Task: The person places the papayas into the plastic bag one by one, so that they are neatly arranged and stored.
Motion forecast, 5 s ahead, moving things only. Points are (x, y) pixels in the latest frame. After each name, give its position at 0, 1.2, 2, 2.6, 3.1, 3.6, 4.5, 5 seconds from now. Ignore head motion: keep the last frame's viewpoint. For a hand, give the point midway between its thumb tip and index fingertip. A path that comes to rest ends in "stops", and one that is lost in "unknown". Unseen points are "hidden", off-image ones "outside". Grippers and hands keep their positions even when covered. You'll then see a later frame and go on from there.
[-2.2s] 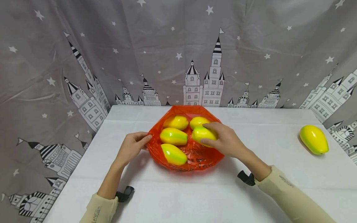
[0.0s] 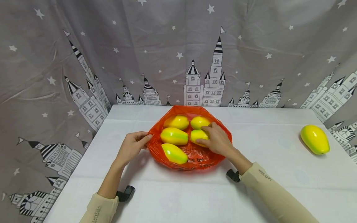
right hand: (191, 135) (193, 134) (208, 136) (236, 143) (259, 147) (275, 140) (303, 131) (308, 128)

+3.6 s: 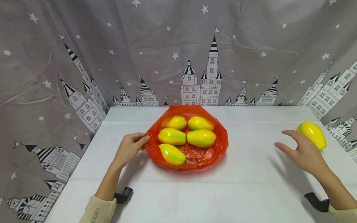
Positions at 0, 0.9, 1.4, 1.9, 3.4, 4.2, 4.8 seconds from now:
yellow-green papaya: (312, 135) (310, 136) (311, 135) (310, 135) (308, 132) (287, 135) (262, 140)
right hand: (272, 138) (299, 128) (305, 126) (304, 129) (303, 126) (278, 133) (254, 139)

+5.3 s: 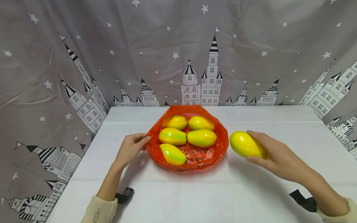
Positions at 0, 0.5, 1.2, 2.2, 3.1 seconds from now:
yellow-green papaya: (248, 146) (234, 149) (212, 146) (198, 149) (197, 153)
right hand: (239, 145) (225, 148) (203, 146) (191, 148) (191, 151)

